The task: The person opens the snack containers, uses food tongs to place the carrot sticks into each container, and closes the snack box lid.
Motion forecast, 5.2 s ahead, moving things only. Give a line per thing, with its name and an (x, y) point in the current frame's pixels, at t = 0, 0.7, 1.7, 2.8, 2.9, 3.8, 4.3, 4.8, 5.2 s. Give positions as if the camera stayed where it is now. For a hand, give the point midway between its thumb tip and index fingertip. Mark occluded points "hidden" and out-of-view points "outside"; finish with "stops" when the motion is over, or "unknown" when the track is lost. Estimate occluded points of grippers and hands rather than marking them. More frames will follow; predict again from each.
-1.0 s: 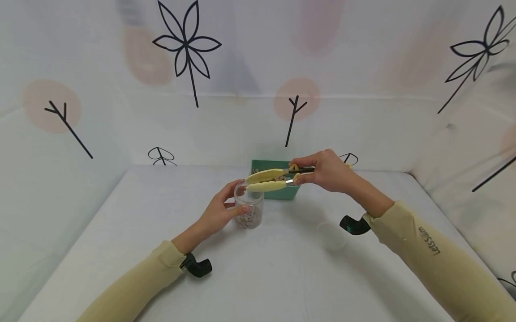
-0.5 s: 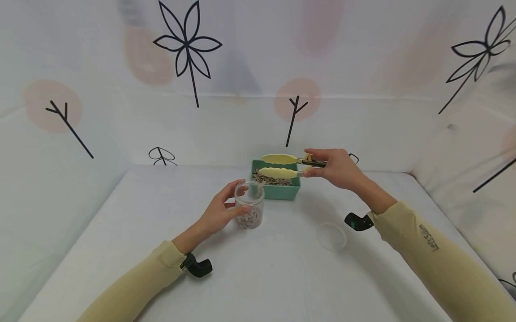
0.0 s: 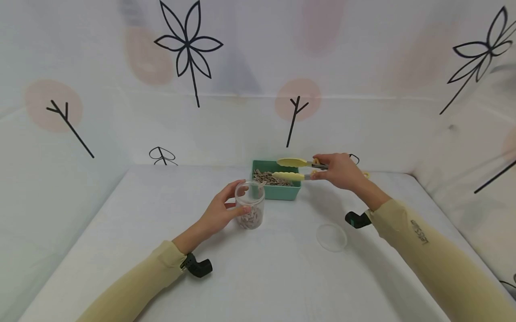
yellow-tipped food tongs: (310, 170) (295, 173) (297, 173) (305, 164) (304, 164) (291, 179) (287, 180) (291, 172) (302, 168)
right hand: (319, 168) (302, 171) (308, 170) (318, 161) (318, 161) (305, 176) (301, 176) (305, 170) (316, 166)

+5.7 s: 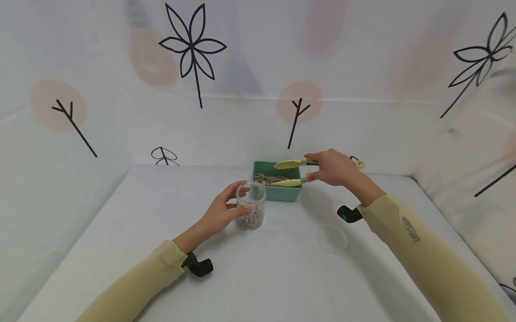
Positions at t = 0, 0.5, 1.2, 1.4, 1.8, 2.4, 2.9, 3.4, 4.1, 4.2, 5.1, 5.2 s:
yellow-tipped food tongs: (306, 172) (298, 175) (295, 176) (296, 176) (298, 173) (304, 167) (305, 164) (294, 173) (285, 183) (285, 183) (299, 168) (301, 170)
right hand: (313, 169) (304, 171) (303, 174) (306, 173) (309, 170) (317, 165) (319, 162) (308, 170) (299, 181) (298, 180) (313, 165) (312, 166)

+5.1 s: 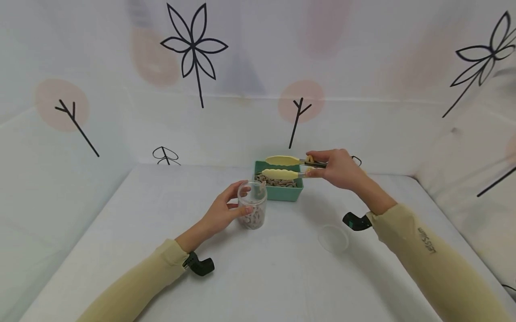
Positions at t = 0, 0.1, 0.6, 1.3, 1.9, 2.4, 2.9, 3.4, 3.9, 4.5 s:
yellow-tipped food tongs: (300, 168) (302, 170) (296, 175) (293, 176) (301, 169) (305, 169) (305, 164) (294, 176) (290, 179) (290, 179)
right hand: (314, 164) (313, 166) (303, 172) (301, 173) (312, 166) (318, 167) (319, 162) (308, 173) stops

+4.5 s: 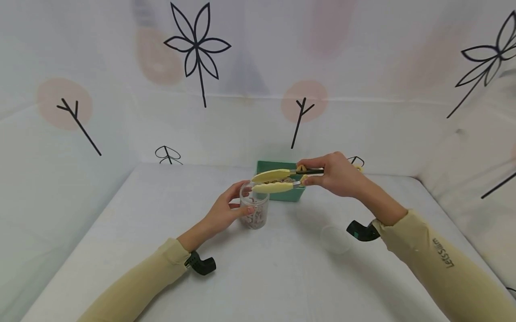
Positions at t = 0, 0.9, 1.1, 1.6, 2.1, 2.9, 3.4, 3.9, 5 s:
yellow-tipped food tongs: (293, 179) (312, 170) (311, 170) (300, 175) (300, 174) (304, 173) (307, 175) (307, 174) (294, 172)
right hand: (308, 175) (322, 167) (318, 167) (308, 173) (308, 172) (316, 170) (320, 173) (322, 173) (308, 170)

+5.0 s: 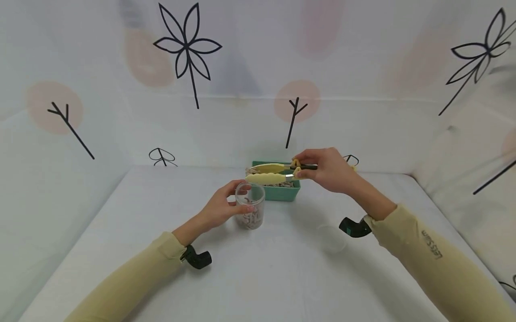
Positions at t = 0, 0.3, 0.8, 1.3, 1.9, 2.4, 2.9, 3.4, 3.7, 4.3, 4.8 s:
yellow-tipped food tongs: (288, 172) (284, 181) (284, 182) (284, 181) (295, 172) (304, 172) (296, 175) (293, 176) (294, 176) (300, 170) (303, 173)
right hand: (302, 169) (298, 178) (298, 178) (297, 178) (310, 167) (315, 168) (302, 172) (298, 173) (302, 174) (312, 168) (318, 170)

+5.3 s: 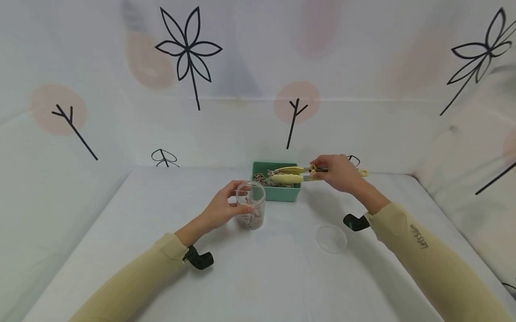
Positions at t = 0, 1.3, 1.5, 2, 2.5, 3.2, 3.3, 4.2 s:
yellow-tipped food tongs: (305, 174) (288, 182) (288, 183) (288, 184) (289, 182) (304, 172) (304, 172) (293, 175)
right hand: (320, 171) (301, 179) (302, 180) (302, 179) (304, 179) (319, 169) (318, 169) (299, 171)

